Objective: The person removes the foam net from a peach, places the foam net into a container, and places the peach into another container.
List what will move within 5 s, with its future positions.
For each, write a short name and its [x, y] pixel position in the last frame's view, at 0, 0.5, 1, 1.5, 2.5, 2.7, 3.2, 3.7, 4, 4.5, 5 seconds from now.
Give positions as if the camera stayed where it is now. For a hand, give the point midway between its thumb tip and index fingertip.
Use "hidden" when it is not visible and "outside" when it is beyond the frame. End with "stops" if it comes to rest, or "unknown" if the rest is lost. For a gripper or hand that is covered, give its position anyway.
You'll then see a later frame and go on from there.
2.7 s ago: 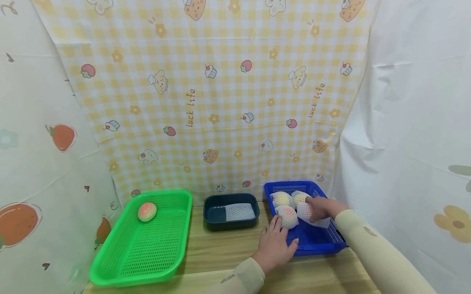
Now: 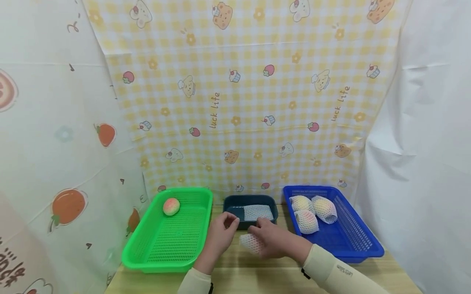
pink peach: [256, 243] [252, 257] [252, 256] [252, 255] [256, 253] [256, 253] [252, 255] [257, 238] [264, 228] [263, 233] [260, 232]
white foam net: [252, 243] [249, 256] [248, 256] [248, 255] [254, 254] [253, 254] [250, 256] [255, 238] [260, 229] [260, 233] [257, 232]
left hand: [236, 222] [236, 224] [237, 225] [238, 226] [237, 227] [236, 228] [236, 227] [234, 225] [235, 227] [246, 231] [249, 231]
right hand: [251, 249] [248, 261] [247, 259] [247, 259] [259, 248] [257, 250] [249, 254] [252, 239] [257, 228] [256, 232] [253, 233]

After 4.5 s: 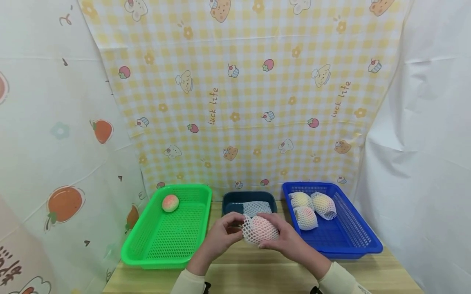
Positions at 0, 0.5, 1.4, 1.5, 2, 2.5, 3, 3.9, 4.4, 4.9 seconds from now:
pink peach: [262, 230] [258, 229] [250, 226] [248, 225] [244, 226] [244, 228] [242, 227] [233, 225] stops
white foam net: [259, 230] [256, 229] [251, 226] [251, 226] [252, 226] [253, 228] [256, 228] [252, 198] [249, 192] [248, 194]
left hand: [245, 228] [247, 229] [246, 225] [245, 225] [242, 227] [243, 227] [242, 225] [233, 222] [232, 221] [230, 221]
right hand: [255, 229] [252, 230] [248, 229] [249, 228] [253, 232] [257, 235] [258, 234] [258, 200] [253, 193] [252, 193]

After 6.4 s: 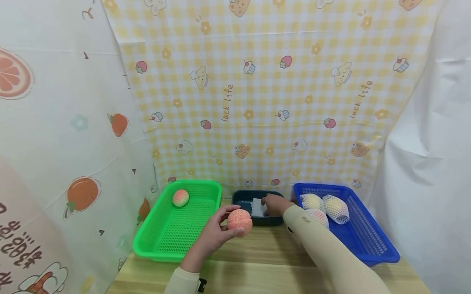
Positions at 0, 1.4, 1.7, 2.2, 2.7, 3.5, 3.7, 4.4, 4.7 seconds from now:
pink peach: [239, 222] [247, 227] [242, 226] [230, 220] [218, 210] [198, 193] [196, 188] stops
left hand: [240, 219] [247, 223] [241, 223] [231, 218] [217, 210] [197, 192] [195, 187] [192, 182] [191, 187]
right hand: [260, 211] [269, 221] [268, 223] [267, 228] [267, 237] [266, 245] [266, 246] stops

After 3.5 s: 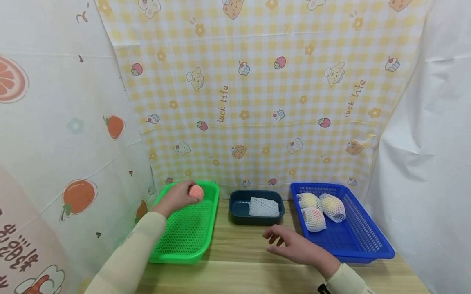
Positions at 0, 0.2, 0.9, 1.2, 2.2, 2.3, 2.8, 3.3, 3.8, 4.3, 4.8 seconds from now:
left hand: [194, 193] [192, 188] [189, 183] [189, 188] [190, 198] [190, 198] [191, 196] [214, 189] [245, 218] [259, 234] [265, 233]
right hand: [263, 244] [263, 245] [265, 247] [265, 247] [267, 250] [267, 250] [267, 250] [270, 247] [275, 246] [278, 245] [282, 242]

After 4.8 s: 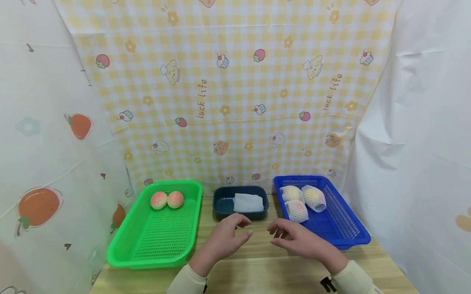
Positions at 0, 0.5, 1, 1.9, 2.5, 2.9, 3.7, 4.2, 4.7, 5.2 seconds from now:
peach wrapped in white foam net: [297, 211] [297, 211] [297, 211] [297, 211] [297, 210] [295, 210] [294, 195] [292, 194] [280, 200] [259, 211]
left hand: [250, 231] [272, 229] [290, 227] [295, 225] [294, 225] [294, 225] [295, 224] [289, 220] [258, 212] [230, 208]
right hand: [268, 238] [292, 228] [303, 226] [298, 206] [290, 211] [290, 212] [294, 197] [290, 196] [277, 202] [255, 213]

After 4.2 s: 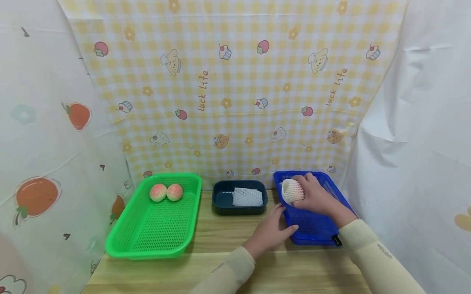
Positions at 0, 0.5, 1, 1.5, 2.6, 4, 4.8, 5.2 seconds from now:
peach wrapped in white foam net: [293, 191] [281, 197] [259, 208] [244, 215] [240, 231] [244, 232] [240, 231] [243, 222]
left hand: [289, 217] [258, 208] [230, 203] [223, 203] [226, 206] [225, 213] [224, 214] [220, 215]
right hand: [290, 192] [277, 198] [255, 209] [241, 216] [237, 232] [247, 232] [240, 232] [242, 224]

